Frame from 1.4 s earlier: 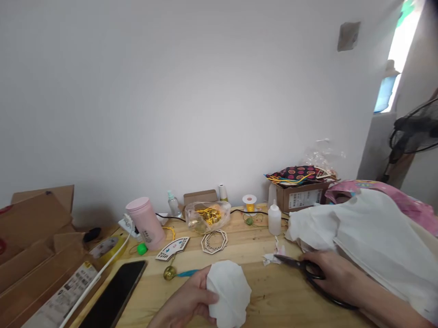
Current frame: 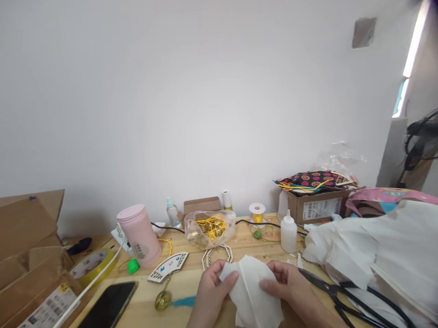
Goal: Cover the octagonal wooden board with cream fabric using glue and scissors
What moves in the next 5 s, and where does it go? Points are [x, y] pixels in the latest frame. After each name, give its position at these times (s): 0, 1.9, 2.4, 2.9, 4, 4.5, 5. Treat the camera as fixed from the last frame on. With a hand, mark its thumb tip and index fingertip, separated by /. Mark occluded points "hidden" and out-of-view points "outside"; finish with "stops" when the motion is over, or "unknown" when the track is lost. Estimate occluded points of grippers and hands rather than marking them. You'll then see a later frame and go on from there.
small cream fabric piece: [253, 291] [295, 275] [265, 314] [259, 305] outside [217, 327] hidden
octagonal wooden board: hidden [268, 288] [265, 300] [261, 311] [252, 304] stops
white plastic glue bottle: [289, 233] [289, 233] [289, 233] [289, 233] [280, 249] [297, 239] [262, 245]
left hand: [239, 270]/[237, 270] [255, 250]/[256, 248] [256, 286]/[249, 264] [247, 293]/[246, 274] outside [241, 294]/[245, 273] outside
right hand: [261, 285]/[265, 280] [279, 259]/[277, 264] [265, 288]/[266, 292] [293, 234]/[298, 224] [285, 247]/[280, 237] [306, 232]/[302, 230] [254, 255]/[257, 241]

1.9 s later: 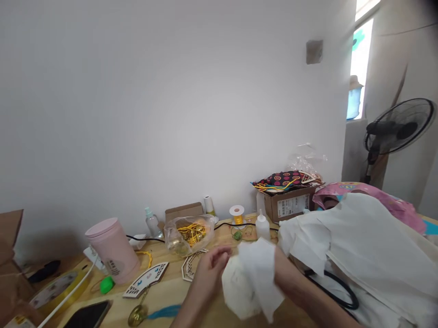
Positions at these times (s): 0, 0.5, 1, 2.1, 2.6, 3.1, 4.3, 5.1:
small cream fabric piece: [261, 272] [237, 313] [234, 305] outside outside hidden outside outside
octagonal wooden board: [240, 287] [238, 299] [237, 310] [221, 305] stops
white plastic glue bottle: [263, 228] [263, 228] [263, 228] [247, 249] [262, 238] [231, 248] [240, 252] [242, 251]
left hand: [229, 252]/[232, 250] [230, 287]/[226, 267] [222, 295]/[223, 277] outside [209, 296]/[217, 275] outside outside/[227, 294] outside/[227, 288]
right hand: [248, 258]/[248, 263] [238, 288]/[240, 292] [263, 233]/[269, 223] [252, 246]/[251, 237] [269, 230]/[267, 228] [224, 257]/[229, 244] [231, 265]/[238, 249] [232, 261]/[240, 246]

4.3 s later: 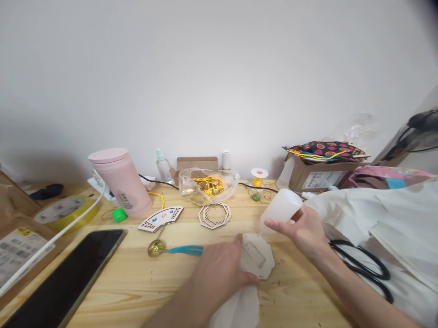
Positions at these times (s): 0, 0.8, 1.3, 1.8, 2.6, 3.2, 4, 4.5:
right hand: [266, 221]/[274, 207] [265, 218]/[273, 205] [262, 220]/[272, 209] [262, 221]/[270, 209] [267, 223]/[271, 208] [268, 228]/[271, 215] [269, 232]/[273, 221] [273, 232]/[274, 218]

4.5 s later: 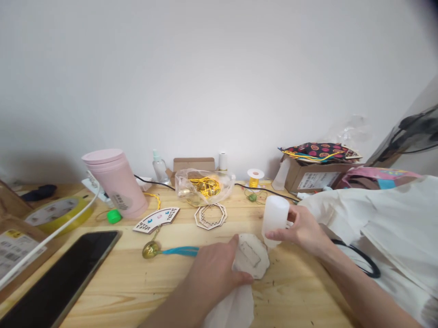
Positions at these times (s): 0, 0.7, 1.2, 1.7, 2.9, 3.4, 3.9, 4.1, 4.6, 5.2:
small cream fabric piece: [234, 309] [256, 308] [256, 308] [254, 308] [253, 308] [253, 307] [253, 307] [253, 307] [252, 308] [256, 308]
white plastic glue bottle: [275, 219] [275, 212] [272, 212] [268, 212] [269, 212] [268, 212] [267, 211] [274, 210] [270, 210] [268, 212]
left hand: [253, 277]/[243, 240] [255, 276]/[253, 257] stops
right hand: [267, 232]/[268, 218] [260, 221]/[267, 213] [257, 221]/[264, 212] [256, 221]/[264, 211] [254, 222]/[262, 213] [254, 222]/[260, 213] [256, 221]/[264, 213] [258, 219]/[265, 212] [259, 219]/[265, 212] [255, 219]/[262, 212]

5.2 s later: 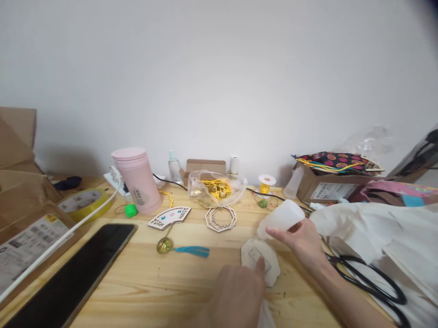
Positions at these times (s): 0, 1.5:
white plastic glue bottle: [282, 220] [273, 222]
right hand: [268, 225]/[275, 219] [256, 233]/[263, 227]

